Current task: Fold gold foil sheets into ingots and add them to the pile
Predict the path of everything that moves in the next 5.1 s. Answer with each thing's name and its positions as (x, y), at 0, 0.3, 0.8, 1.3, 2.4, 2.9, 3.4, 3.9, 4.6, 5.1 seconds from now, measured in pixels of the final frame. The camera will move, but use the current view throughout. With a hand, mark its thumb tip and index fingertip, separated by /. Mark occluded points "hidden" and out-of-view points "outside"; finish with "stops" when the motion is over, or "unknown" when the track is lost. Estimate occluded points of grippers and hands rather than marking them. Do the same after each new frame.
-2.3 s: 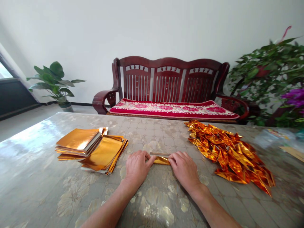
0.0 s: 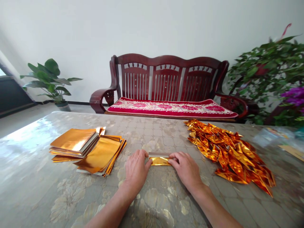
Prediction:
left hand: (149, 160)/(147, 158) (148, 160)/(147, 158) (151, 160)/(153, 159) (156, 168)/(159, 161) (147, 174)/(155, 164) (151, 175)/(157, 174) (150, 166)/(156, 166) (153, 166)/(157, 163) (150, 165)/(156, 157) (150, 163)/(153, 154)
right hand: (170, 159)/(170, 159) (170, 159)/(170, 159) (169, 159)/(172, 157) (168, 159)/(171, 162) (169, 174)/(165, 161) (167, 170)/(162, 168) (165, 167)/(164, 172) (167, 167)/(166, 169) (159, 166)/(161, 168) (160, 165)/(161, 169)

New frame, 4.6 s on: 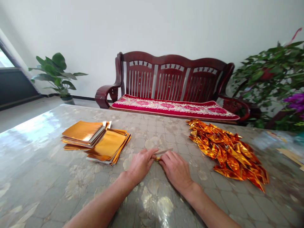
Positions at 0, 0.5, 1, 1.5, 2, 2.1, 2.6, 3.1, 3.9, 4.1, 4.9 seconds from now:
folded gold foil sheet: (158, 157) (158, 157) (157, 158) (158, 157) (158, 158) (158, 157) (158, 157) (159, 157) (159, 157) (159, 158) (165, 158)
left hand: (153, 158)/(158, 151) (153, 156)/(156, 149) (152, 155)/(156, 151) (153, 155)/(156, 151) (153, 155)/(156, 152) (153, 155)/(156, 152) (154, 157)/(156, 152) (153, 157)/(155, 151) (153, 157)/(154, 150) (153, 157)/(154, 150) (156, 168)/(161, 165)
right hand: (161, 160)/(163, 161) (162, 158)/(163, 162) (162, 157)/(163, 161) (164, 156)/(164, 161) (164, 157)/(163, 160) (164, 157)/(163, 160) (163, 157)/(163, 160) (164, 157)/(163, 160) (164, 157)/(164, 157) (164, 158)/(164, 157) (172, 157)/(171, 156)

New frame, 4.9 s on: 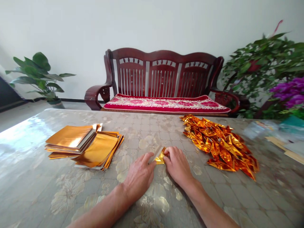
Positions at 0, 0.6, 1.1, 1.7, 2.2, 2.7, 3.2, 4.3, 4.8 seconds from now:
folded gold foil sheet: (160, 157) (160, 155) (161, 158) (160, 158) (160, 159) (160, 159) (160, 162) stops
left hand: (151, 168)/(156, 165) (163, 176)/(162, 171) (165, 187)/(165, 171) (163, 188)/(165, 173) (164, 187)/(164, 174) (163, 186)/(165, 170) (160, 173)/(161, 167) stops
right hand: (167, 156)/(166, 154) (163, 157)/(164, 153) (165, 152)/(165, 151) (165, 151)/(164, 151) (162, 153)/(162, 154) (163, 154)/(161, 155) (160, 155)/(158, 155) (161, 158)/(158, 158) (161, 158)/(156, 156)

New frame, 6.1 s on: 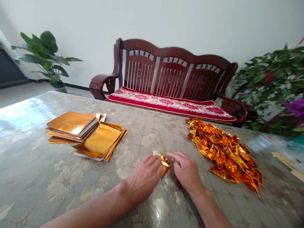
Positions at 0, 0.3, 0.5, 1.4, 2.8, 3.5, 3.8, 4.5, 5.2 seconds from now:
folded gold foil sheet: (163, 164) (163, 163) (163, 163) (160, 165) (156, 165) (157, 168) (157, 170) (158, 173) (159, 174)
left hand: (161, 173)/(163, 171) (160, 173)/(163, 170) (160, 173)/(163, 170) (157, 166)/(155, 162) (152, 162)/(148, 154) (154, 168)/(150, 159) (158, 170)/(153, 157) (151, 166)/(149, 169) (150, 174)/(149, 175)
right hand: (177, 161)/(166, 154) (176, 161)/(166, 162) (176, 162)/(166, 163) (171, 165)/(164, 168) (163, 160)/(156, 149) (166, 164)/(153, 154) (166, 165)/(159, 161) (165, 166)/(162, 168) (166, 167)/(162, 171)

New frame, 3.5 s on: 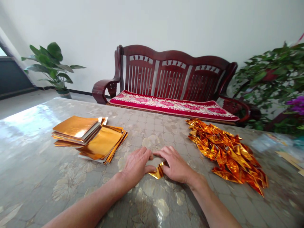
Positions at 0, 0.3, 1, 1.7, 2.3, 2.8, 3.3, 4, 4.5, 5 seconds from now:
folded gold foil sheet: (158, 169) (158, 171) (159, 174) (159, 175) (159, 173) (159, 173) (159, 160) (162, 180) (163, 175) (161, 174)
left hand: (155, 169)/(150, 160) (158, 171)/(153, 158) (152, 167)/(150, 170) (151, 174)/(149, 176) (159, 198)/(158, 173) (160, 189)/(159, 179) (159, 163)/(156, 175) (161, 173)/(155, 186) (161, 164)/(160, 172) (160, 161)/(160, 168)
right hand: (166, 165)/(154, 155) (166, 166)/(160, 162) (165, 167)/(162, 169) (166, 168)/(162, 172) (165, 170)/(167, 169) (167, 169)/(165, 167) (160, 177)/(155, 181) (162, 164)/(159, 160) (163, 160)/(162, 162) (164, 159)/(163, 162)

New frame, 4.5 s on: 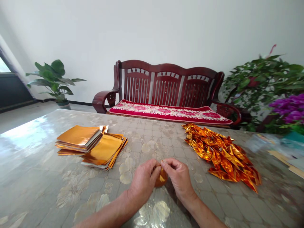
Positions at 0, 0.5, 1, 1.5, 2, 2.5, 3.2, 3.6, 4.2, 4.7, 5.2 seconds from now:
folded gold foil sheet: (161, 177) (160, 176) (158, 175) (159, 177) (158, 176) (158, 173) (164, 165) (164, 165) (159, 161) (158, 162) (160, 162)
left hand: (160, 166)/(159, 174) (159, 163)/(159, 170) (157, 163)/(157, 168) (159, 164)/(158, 170) (158, 163)/(158, 170) (159, 160)/(159, 167) (157, 165)/(163, 162) (158, 167)/(160, 168) (152, 161)/(150, 158) (151, 159)/(150, 161) (152, 160)/(152, 158)
right hand: (161, 161)/(161, 165) (162, 161)/(162, 164) (165, 158)/(161, 162) (163, 161)/(163, 165) (159, 161)/(161, 165) (162, 160)/(163, 163) (170, 155)/(170, 158) (169, 155)/(169, 159) (167, 159)/(169, 156) (166, 162)/(164, 163) (168, 161)/(168, 163)

